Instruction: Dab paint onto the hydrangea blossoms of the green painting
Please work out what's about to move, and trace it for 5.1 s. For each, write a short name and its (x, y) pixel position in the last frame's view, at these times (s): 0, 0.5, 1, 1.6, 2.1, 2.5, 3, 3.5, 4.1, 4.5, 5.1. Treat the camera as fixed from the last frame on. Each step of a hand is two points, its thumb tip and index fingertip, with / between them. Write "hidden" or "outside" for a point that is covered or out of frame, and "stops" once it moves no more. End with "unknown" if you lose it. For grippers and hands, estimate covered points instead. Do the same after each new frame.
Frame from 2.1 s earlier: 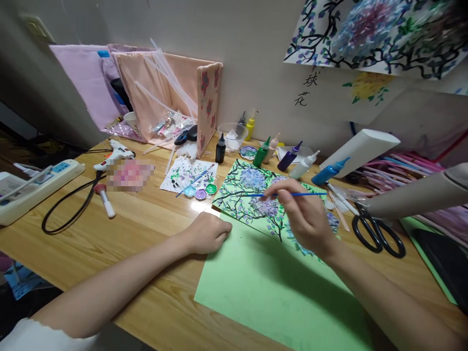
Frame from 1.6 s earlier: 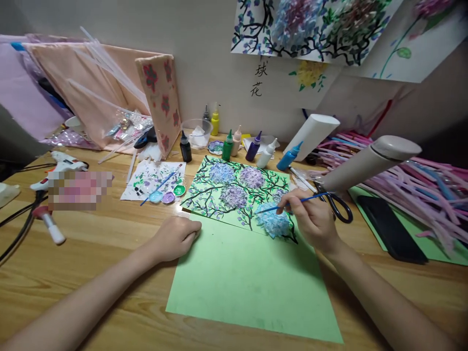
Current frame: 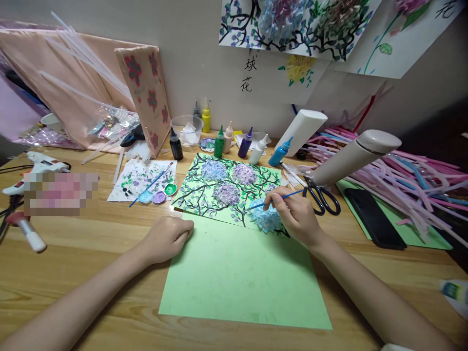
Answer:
blue paintbrush: (276, 199) (278, 199) (230, 188) (182, 192) (215, 228) (216, 256) (226, 234) (140, 175) (139, 182) (150, 194) (150, 212)
left hand: (184, 231)/(181, 241) (184, 230)/(182, 241) (185, 233)/(182, 243) (185, 236)/(182, 243) (183, 236)/(181, 247) (194, 255)/(198, 247) (164, 236)/(170, 234) (179, 252)/(175, 253) (175, 243)/(174, 245) (180, 231)/(181, 239) (185, 233)/(183, 234)
right hand: (273, 197)/(266, 208) (273, 196)/(266, 207) (216, 191)/(207, 196) (164, 195)/(160, 199) (239, 178)/(231, 185) (231, 257)/(230, 254) (237, 239)/(238, 241) (159, 171)/(159, 172) (160, 176)/(159, 174) (244, 179)/(241, 181) (179, 191)/(174, 192)

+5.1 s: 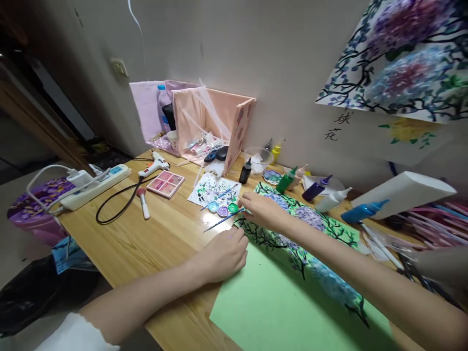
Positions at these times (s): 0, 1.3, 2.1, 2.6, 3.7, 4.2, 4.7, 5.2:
blue paintbrush: (224, 219) (234, 217) (234, 217) (234, 217) (234, 217) (234, 217) (234, 217) hidden
white tissue: (333, 185) hidden (332, 168) (315, 219) (381, 238) (417, 275) (359, 254) (253, 246)
left hand: (247, 251)/(243, 251) (309, 239)/(320, 245) (325, 237)/(333, 240) (371, 260)/(383, 258) unknown

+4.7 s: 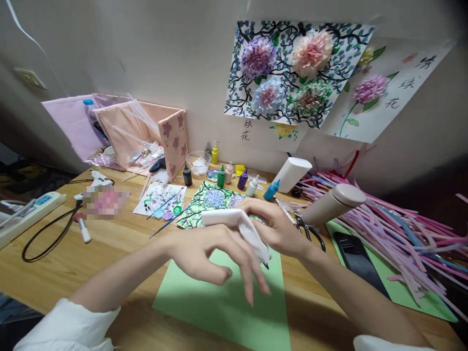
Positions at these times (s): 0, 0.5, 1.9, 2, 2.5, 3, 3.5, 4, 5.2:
blue paintbrush: (168, 223) hidden (173, 226) (173, 226) (175, 229) (177, 231) (175, 231) (188, 215) (221, 224)
white tissue: (241, 228) (188, 241) (136, 271) (141, 269) (159, 245) (169, 245) (166, 248) (141, 251) (165, 260)
left hand: (228, 274)/(242, 308) (162, 230)/(169, 231) (114, 255)/(118, 263) (120, 253)/(121, 262) (132, 231)/(132, 238) (147, 244)/(152, 237) (154, 238)/(156, 237) (132, 236)/(130, 240) (155, 245)/(152, 252)
right hand: (244, 219)/(237, 222) (174, 234)/(168, 239) (185, 208)/(188, 211) (185, 208)/(188, 211) (196, 215)/(195, 219) (195, 221)/(196, 226) (191, 224)/(192, 230) (206, 211)/(198, 218) (235, 234)/(232, 233)

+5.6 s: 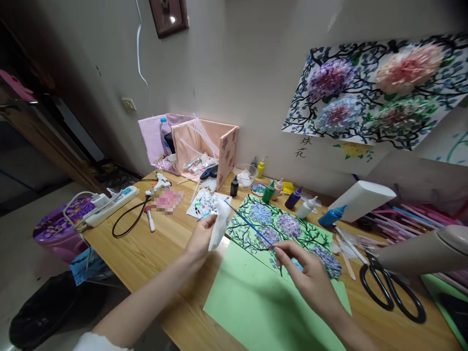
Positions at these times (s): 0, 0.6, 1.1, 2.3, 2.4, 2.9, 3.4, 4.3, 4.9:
blue paintbrush: (256, 230) (252, 239) (243, 236) outside outside (345, 200) (231, 215) (227, 216) (327, 245)
white tissue: (219, 222) (237, 209) (215, 194) (323, 201) (321, 201) (314, 202) stops
left hand: (231, 221)/(230, 218) (244, 209)/(244, 213) (224, 196)/(224, 199) (360, 184)/(379, 173) (361, 194)/(386, 183) (209, 213)/(219, 211) (189, 199)/(195, 197) (198, 208)/(205, 206) (214, 217)/(219, 222)
right hand: (277, 250)/(273, 253) (263, 257)/(256, 258) (263, 255)/(262, 266) outside outside (382, 254)/(355, 234) (246, 228)/(234, 217) (235, 213)/(228, 218) (341, 239)/(331, 242)

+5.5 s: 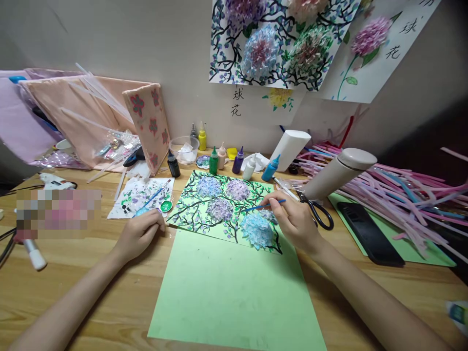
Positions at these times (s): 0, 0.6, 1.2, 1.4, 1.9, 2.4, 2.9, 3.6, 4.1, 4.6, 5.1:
blue paintbrush: (262, 206) (261, 206) (262, 205) (260, 206) (259, 206) (253, 203) (157, 211) (275, 196) (268, 204) (266, 203) (266, 200)
left hand: (156, 223)/(161, 232) (159, 224)/(163, 234) (159, 224)/(162, 234) (160, 224)/(162, 234) (159, 224)/(162, 234) (163, 234)/(165, 244) (171, 254)/(167, 259) (172, 245)/(169, 256) (166, 239)/(168, 251) stops
right hand: (271, 201)/(264, 207) (269, 200)/(261, 206) (270, 199)/(263, 205) (268, 199)/(261, 205) (268, 200)/(261, 206) (264, 198)/(249, 202) (155, 210)/(156, 216) (280, 190)/(270, 195) (272, 200)/(261, 205) (269, 199)/(259, 203) (268, 197)/(259, 201)

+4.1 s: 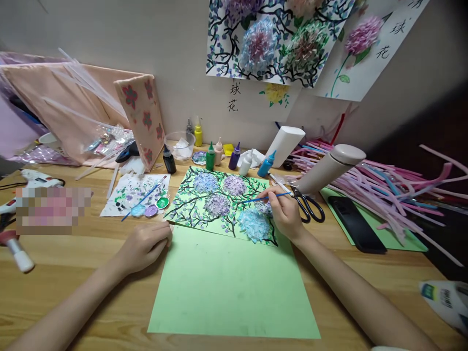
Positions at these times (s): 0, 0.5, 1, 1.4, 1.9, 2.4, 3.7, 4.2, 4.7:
blue paintbrush: (266, 198) (264, 197) (264, 194) (264, 194) (261, 198) (262, 198) (225, 233) (275, 221) (324, 210)
right hand: (270, 194)/(259, 200) (267, 193)/(257, 198) (267, 191)/(257, 196) (267, 191)/(257, 196) (265, 194)/(257, 199) (266, 194)/(258, 200) (221, 240)/(191, 231) unknown

